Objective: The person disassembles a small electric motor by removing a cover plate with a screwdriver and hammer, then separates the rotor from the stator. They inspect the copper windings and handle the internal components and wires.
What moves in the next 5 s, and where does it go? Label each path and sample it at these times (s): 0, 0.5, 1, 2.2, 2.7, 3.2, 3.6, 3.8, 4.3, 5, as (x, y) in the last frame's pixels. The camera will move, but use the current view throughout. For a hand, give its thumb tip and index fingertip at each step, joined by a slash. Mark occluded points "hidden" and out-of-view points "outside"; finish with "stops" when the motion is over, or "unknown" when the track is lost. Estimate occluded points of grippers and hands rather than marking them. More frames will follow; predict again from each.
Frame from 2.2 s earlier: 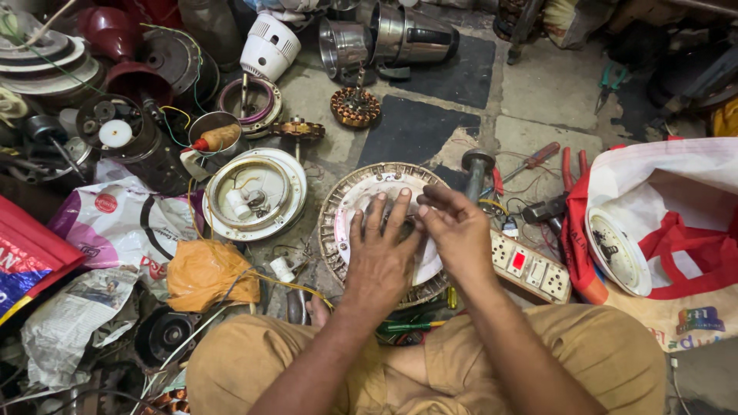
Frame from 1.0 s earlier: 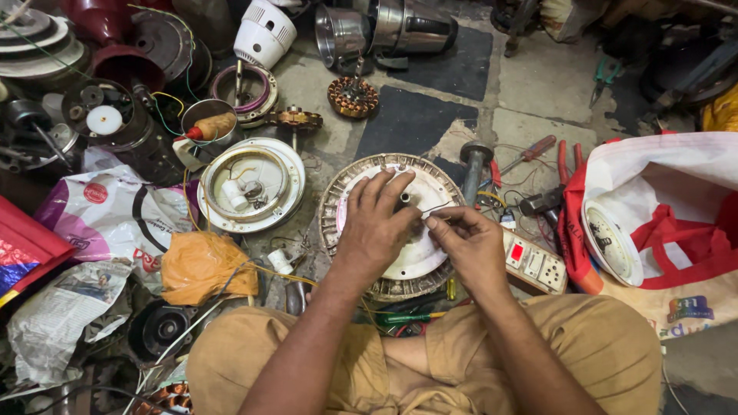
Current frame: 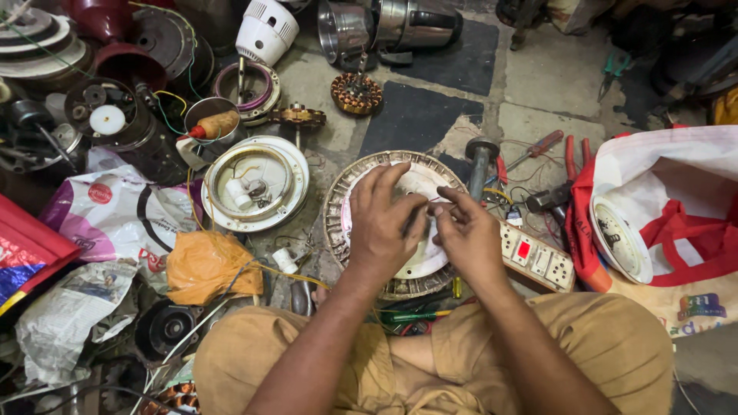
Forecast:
thin dark wire: (431, 204) hidden hidden (415, 216) hidden hidden hidden hidden hidden hidden
left hand: (423, 213)/(421, 198) (425, 204)/(423, 188) (422, 201)/(424, 175) (364, 187)/(369, 172) (390, 213)/(400, 191) (392, 214)/(404, 188) (396, 212)/(408, 188) (396, 211)/(407, 187) (396, 215)/(408, 187) (404, 214)/(411, 187)
right hand: (437, 209)/(437, 187) (428, 199)/(430, 191) (430, 198)/(428, 189) (421, 213)/(412, 211) (412, 213)/(411, 206) (418, 210)/(414, 197) (418, 211)/(418, 200) (418, 211)/(418, 200) (422, 210)/(423, 202) (424, 211)/(424, 201)

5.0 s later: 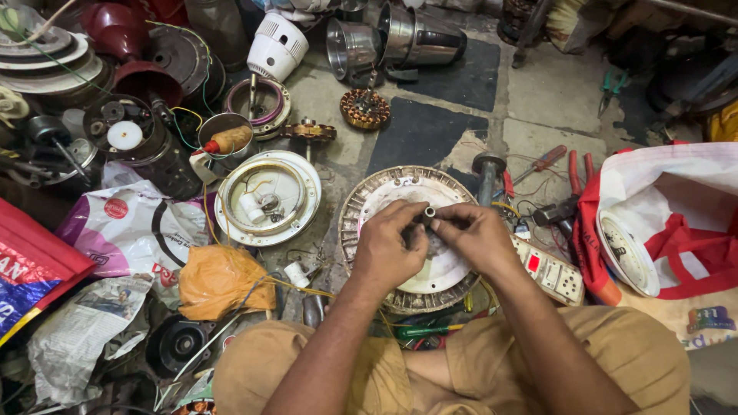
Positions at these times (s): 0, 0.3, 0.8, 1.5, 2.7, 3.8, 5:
yellow-handled tester screwdriver: (468, 303) (468, 303) (468, 303) (468, 303) hidden (565, 227) (439, 269)
left hand: (419, 230)/(425, 203) (422, 226)/(425, 204) (422, 223)/(425, 206) (424, 225)/(422, 199) (428, 236)/(423, 208) (435, 239)/(441, 213) (436, 235)/(443, 216)
right hand: (435, 225)/(434, 216) (434, 227)/(434, 217) (434, 227)/(432, 216) (434, 232)/(433, 220) (499, 270)/(502, 264) (592, 218)/(593, 211) (439, 296)/(424, 275)

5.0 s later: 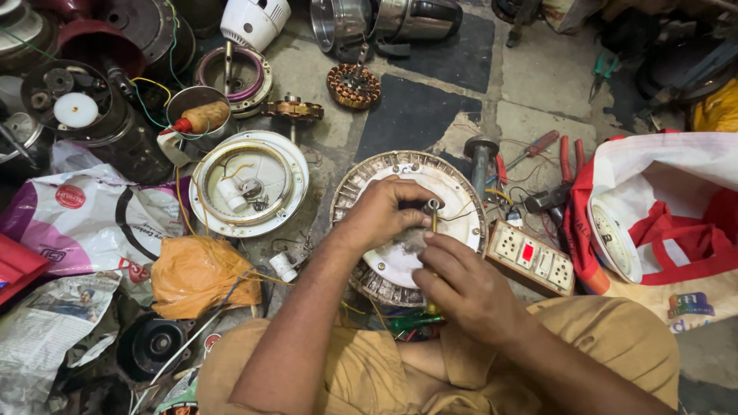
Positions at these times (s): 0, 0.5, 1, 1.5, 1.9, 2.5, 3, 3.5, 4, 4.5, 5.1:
yellow-handled tester screwdriver: (434, 259) (482, 233) (456, 224) (435, 235) (441, 239) (475, 228) (460, 251) (445, 261) (513, 229) (455, 204) (539, 206)
left hand: (429, 223)/(436, 202) (432, 225)/(437, 202) (433, 224)/(438, 202) (429, 219)/(436, 199) (431, 220)/(437, 199) (434, 223)/(440, 201) (435, 220)/(440, 200) (435, 220)/(440, 198) (432, 221)/(437, 200) (436, 213)/(435, 187) (413, 198)/(410, 194)
right hand: (434, 287)/(421, 268) (465, 232)/(484, 218) (441, 226)/(449, 208) (434, 262)/(421, 245) (438, 275)/(432, 263) (455, 223)/(469, 209) (449, 248)/(448, 235) (442, 271)/(439, 260) (492, 204)/(487, 186) (445, 198)/(446, 187) (554, 207)/(527, 189)

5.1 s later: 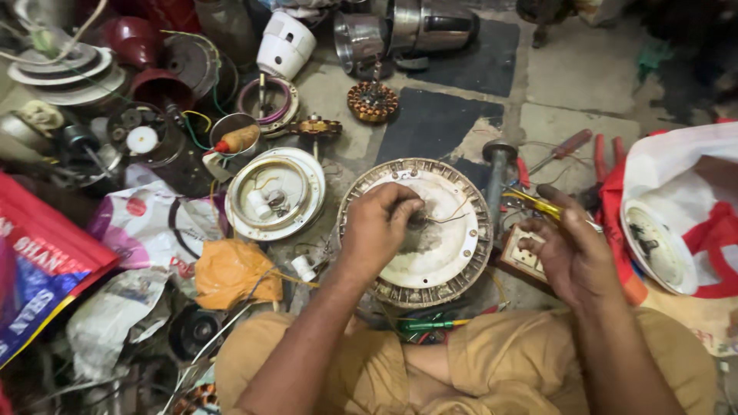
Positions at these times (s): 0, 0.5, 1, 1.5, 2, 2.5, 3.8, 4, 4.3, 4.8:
yellow-handled tester screwdriver: (544, 207) (489, 262) hidden hidden hidden hidden hidden hidden hidden hidden
thin dark wire: (447, 219) (439, 214) (415, 212) (416, 216) (415, 218) (414, 216) (439, 222) (434, 222) (436, 221) hidden
left hand: (417, 203)/(414, 199) (403, 194)/(394, 192) (405, 192)/(393, 191) (405, 197)/(394, 198) (405, 197)/(396, 198) (403, 195)/(393, 195) (407, 190)/(396, 188) (407, 192)/(395, 190) (420, 195)/(406, 174) (427, 191)/(426, 181)
right hand: (568, 209)/(541, 192) (472, 219)/(455, 196) (426, 214)/(420, 206) (423, 221)/(416, 216) (423, 223)/(415, 216) (420, 221)/(416, 214) (452, 207)/(450, 190) (444, 207)/(442, 196) (440, 197)/(439, 192) (429, 202)/(427, 193)

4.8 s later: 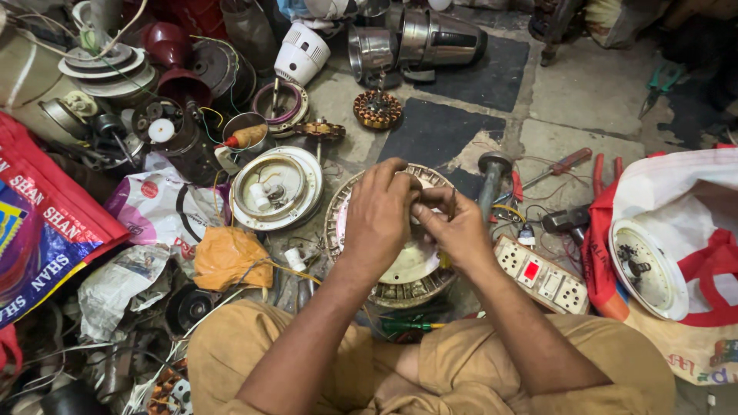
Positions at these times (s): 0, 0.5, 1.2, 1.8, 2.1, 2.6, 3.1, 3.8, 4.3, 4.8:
yellow-handled tester screwdriver: hidden (437, 256) (436, 257) (440, 214) (433, 212) (427, 207) (435, 204) hidden hidden (443, 208)
thin dark wire: hidden hidden hidden (407, 225) (405, 225) (402, 224) (413, 221) (430, 213) (442, 207) (431, 217)
left hand: (413, 195)/(412, 185) (408, 196)/(402, 186) (411, 201)/(407, 188) (395, 202)/(395, 194) (386, 195)/(387, 192) (389, 196)/(389, 190) (387, 209)/(396, 193) (399, 219)/(409, 203) stops
right hand: (419, 207)/(419, 198) (416, 208)/(412, 203) (416, 210)/(422, 205) (416, 222)/(416, 217) (416, 221)/(414, 222) (410, 222)/(410, 217) (418, 220)/(418, 218) (431, 230)/(439, 220) (439, 222)/(441, 218) (439, 221)/(443, 215)

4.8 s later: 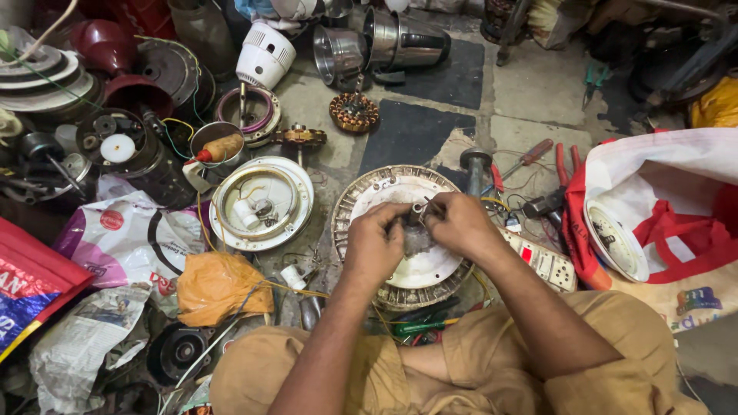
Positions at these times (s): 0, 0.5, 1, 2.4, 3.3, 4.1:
left hand: (399, 223)/(409, 205) (397, 224)/(406, 206) (394, 226)/(405, 207) (399, 228)/(410, 208) (413, 223)/(414, 200) (411, 223)/(401, 193)
right hand: (431, 219)/(432, 213) (418, 220)/(417, 215) (419, 230)/(421, 220) (422, 225)/(423, 218) (422, 226)/(420, 219) (423, 225)/(421, 224)

